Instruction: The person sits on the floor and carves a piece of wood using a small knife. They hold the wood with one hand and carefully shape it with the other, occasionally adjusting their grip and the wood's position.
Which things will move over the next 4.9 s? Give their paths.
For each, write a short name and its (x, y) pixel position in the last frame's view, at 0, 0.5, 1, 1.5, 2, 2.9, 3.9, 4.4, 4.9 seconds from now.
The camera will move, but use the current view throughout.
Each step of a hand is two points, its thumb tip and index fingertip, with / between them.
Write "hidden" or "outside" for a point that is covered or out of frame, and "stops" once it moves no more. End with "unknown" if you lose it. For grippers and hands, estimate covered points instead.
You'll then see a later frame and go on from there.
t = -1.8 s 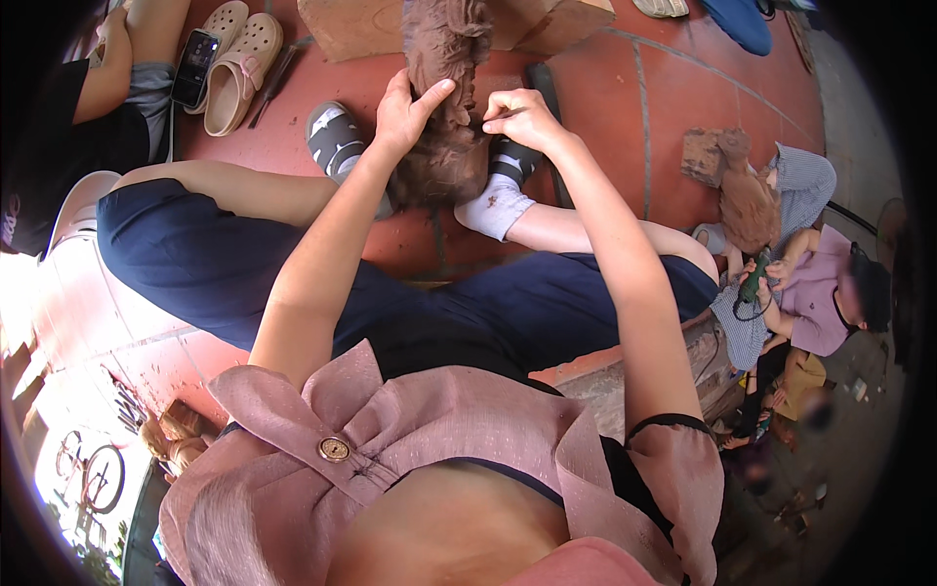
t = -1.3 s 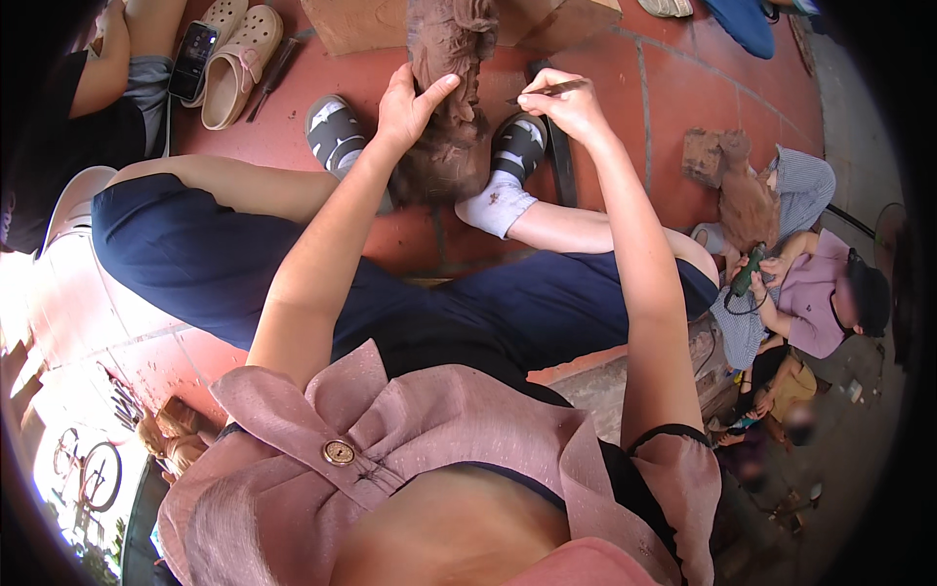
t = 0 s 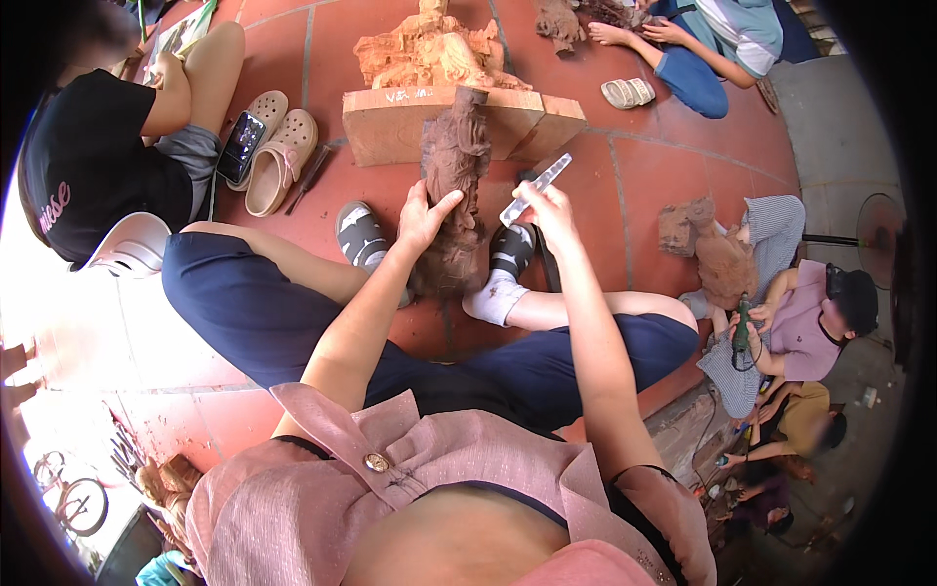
dark brown carved wooden statue: (452, 190) (456, 189) (455, 196) (465, 204) (465, 202) (451, 226) (463, 217) (450, 183) (453, 181)
flat metal carving knife: (536, 189) (521, 179) (499, 144) (506, 159) (529, 145) (506, 157) (482, 165) (485, 150) (526, 217)
left hand: (457, 196)/(430, 179) (431, 205)/(400, 196) (442, 247)/(404, 231) (432, 225)/(420, 226) (424, 205)/(429, 215) (438, 210)/(446, 223) (449, 195)/(460, 194) (430, 172)/(434, 170) (409, 204)/(410, 208)
right hand: (519, 190)/(515, 194) (506, 178)/(500, 191) (484, 145)/(484, 161) (476, 168)/(492, 181) (470, 157)/(502, 165) (442, 172)/(474, 182) (454, 177)/(473, 167) (470, 157)/(460, 166) (512, 203)/(498, 206)

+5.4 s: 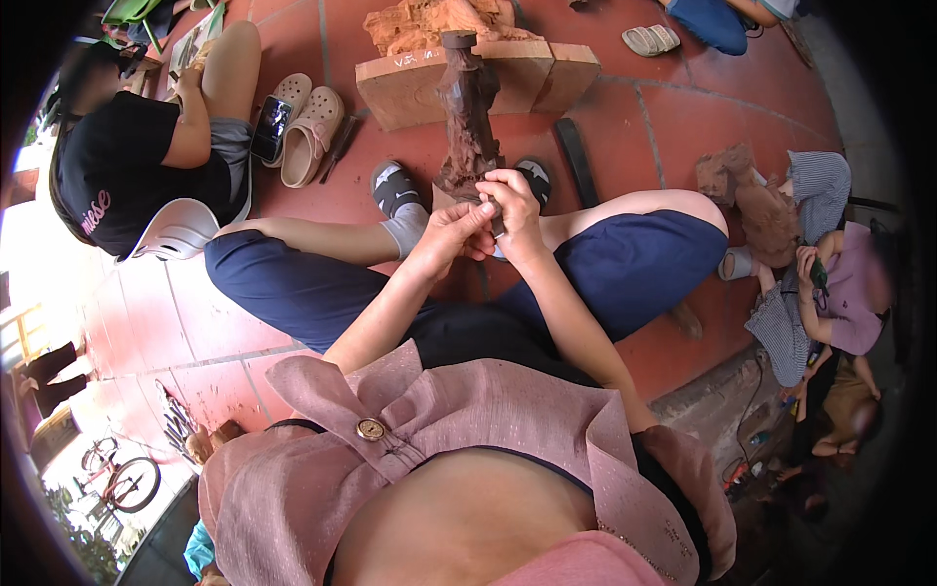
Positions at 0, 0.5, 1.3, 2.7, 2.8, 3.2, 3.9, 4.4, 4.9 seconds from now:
flat metal carving knife: (495, 217) (480, 226) (510, 47) (511, 55) (509, 54) (503, 44) (502, 54) (509, 38) (498, 45)
left hand: (483, 204)/(488, 229) (481, 200)/(484, 195) (417, 165)/(420, 155) (471, 209)/(467, 194) stops
right hand: (485, 205)/(483, 187) (468, 204)/(468, 191) (477, 62)/(481, 61) (483, 86)/(490, 81) (482, 87)/(490, 80) (472, 83)/(481, 73) (475, 74)/(484, 70) (471, 76)/(478, 68) (470, 78)/(476, 72)

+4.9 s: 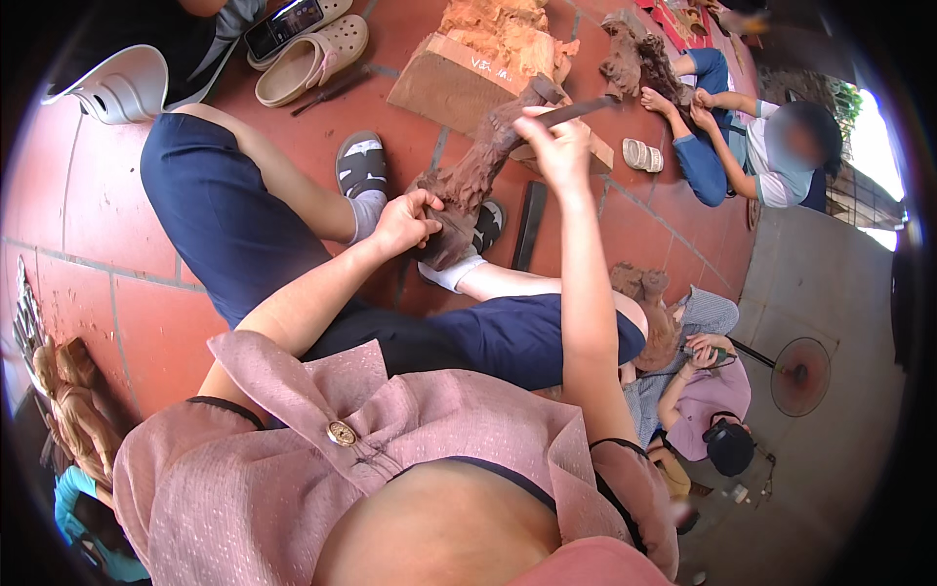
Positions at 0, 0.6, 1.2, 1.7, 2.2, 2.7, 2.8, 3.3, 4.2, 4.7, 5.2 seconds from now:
flat metal carving knife: (568, 113) (550, 139) (576, 130) (586, 134) (612, 129) (571, 85) (584, 84) (550, 78) (573, 88) (565, 106) (579, 91)
left hand: (439, 227)/(439, 212) (438, 227)/(438, 212) (438, 226)/(438, 212) (438, 227)/(438, 211) (446, 193)/(446, 178) (586, 105)/(563, 91) (583, 104)/(559, 93) (563, 95)/(539, 87) (584, 106)/(562, 96) (580, 112)/(559, 106) (585, 107)/(568, 91)
right hand: (524, 121)/(530, 118) (513, 141)/(520, 138) (526, 130)/(534, 128) (531, 130)/(538, 123) (574, 120)/(571, 120) (518, 116)/(530, 110) (519, 115)/(533, 109) (507, 117)/(529, 107) (519, 119)/(533, 118) (516, 120)/(526, 116) (528, 114)/(535, 108)

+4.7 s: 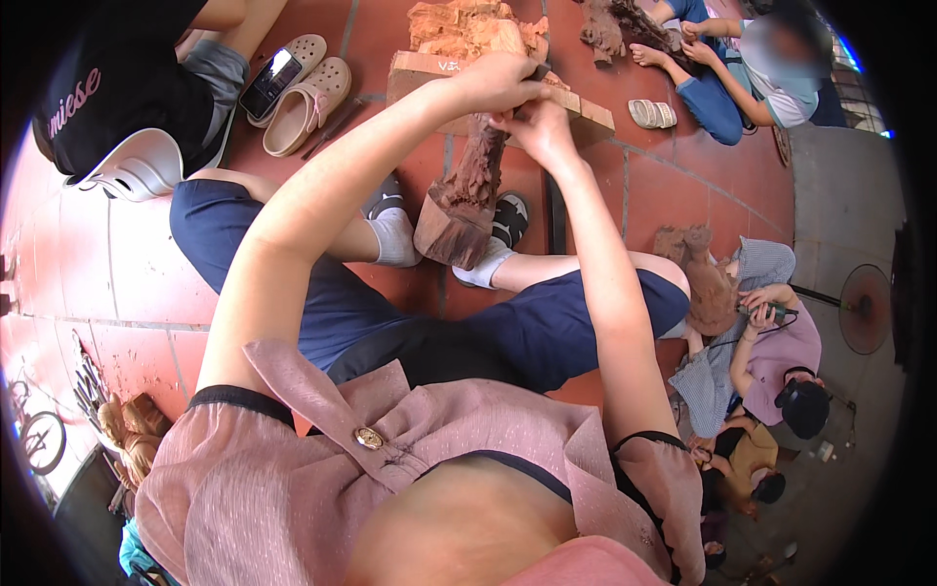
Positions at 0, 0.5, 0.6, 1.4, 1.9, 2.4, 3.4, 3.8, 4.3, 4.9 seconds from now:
flat metal carving knife: (533, 78) (542, 59) (550, 52) (559, 59) (549, 78) (543, 46) (514, 86) (509, 90) (449, 220) (453, 196)
left hand: (548, 78)/(528, 80) (552, 73)/(533, 63) (559, 65)/(536, 58) (561, 71)/(539, 64) (549, 86)/(530, 76) (539, 64)/(522, 63) (519, 98)/(513, 82) (522, 78)/(518, 70) (427, 219)/(433, 206) (455, 209)/(451, 188)
right hand: (495, 107)/(504, 100) (506, 97)/(511, 90) (509, 90)/(513, 82) (513, 95)/(519, 88) (504, 108)/(511, 97) (498, 100)/(502, 89) (497, 118)/(501, 105) (503, 99)/(513, 91) (452, 220)/(441, 228) (458, 190)/(456, 200)

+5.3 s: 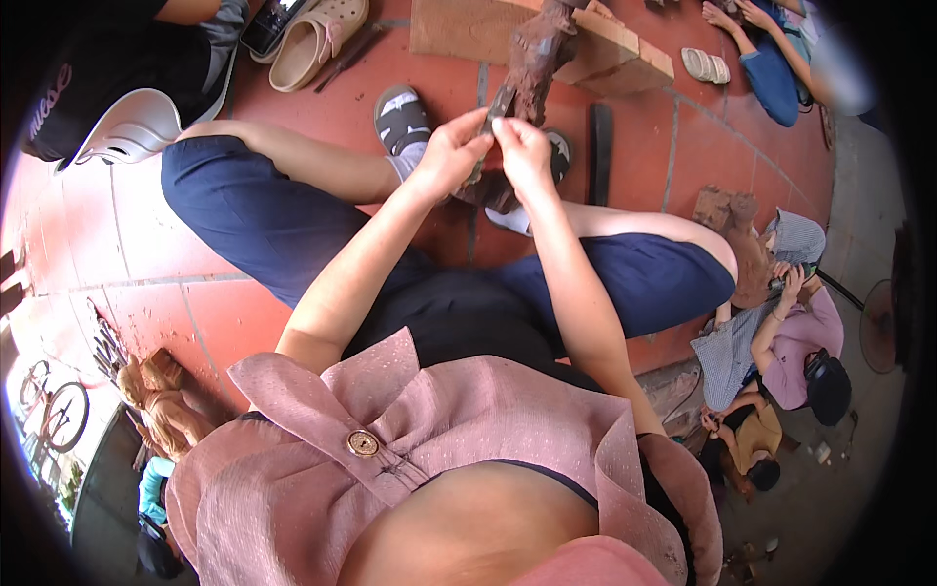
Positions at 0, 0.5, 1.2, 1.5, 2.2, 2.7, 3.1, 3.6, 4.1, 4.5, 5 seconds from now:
flat metal carving knife: (490, 126) (478, 151) (478, 157) (479, 155) (486, 138) (486, 166) (492, 158) (502, 154) (501, 168) (503, 160) (504, 168)
left hand: (489, 141)/(493, 117) (482, 154)/(481, 133) (480, 144)/(481, 124) (485, 145)/(486, 129) (486, 133)/(493, 119) (490, 166)/(485, 142) (495, 156)/(490, 132) (509, 151)/(502, 124) (511, 158)/(512, 143) stops
right hand: (493, 124)/(487, 135) (506, 144)/(505, 138) (487, 159)/(489, 118) (491, 155)/(493, 122) (494, 142)/(498, 111) (497, 166)/(495, 135) (503, 154)/(499, 127) (518, 148)/(508, 118) (518, 154)/(510, 131) stops

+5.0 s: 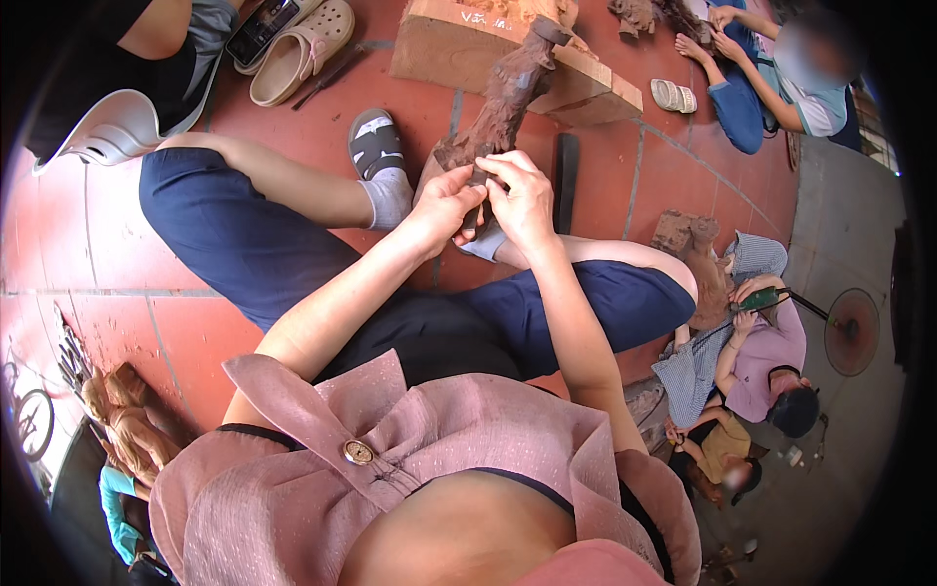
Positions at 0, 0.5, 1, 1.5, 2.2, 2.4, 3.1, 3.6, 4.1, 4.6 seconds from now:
flat metal carving knife: (474, 196) (472, 207) (475, 191) (485, 190) (484, 245) (482, 256) (502, 189) (508, 184) (545, 168) (583, 173)
left hand: (483, 184)/(488, 174) (480, 195)/(486, 188) (485, 184)/(478, 158) (494, 189)/(497, 174) (485, 223)/(493, 216) (477, 233)/(481, 226) (459, 205)/(481, 185) (440, 201)/(471, 172) (425, 204)/(464, 177) (433, 190)/(429, 161)
right hand: (491, 178)/(484, 161) (488, 190)/(482, 171) (489, 174)/(482, 161) (499, 179)/(486, 167) (497, 215)/(490, 207) (490, 229)/(485, 220) (529, 200)/(537, 203) (526, 206)/(532, 202) (524, 181)/(528, 179) (555, 178)/(558, 174)

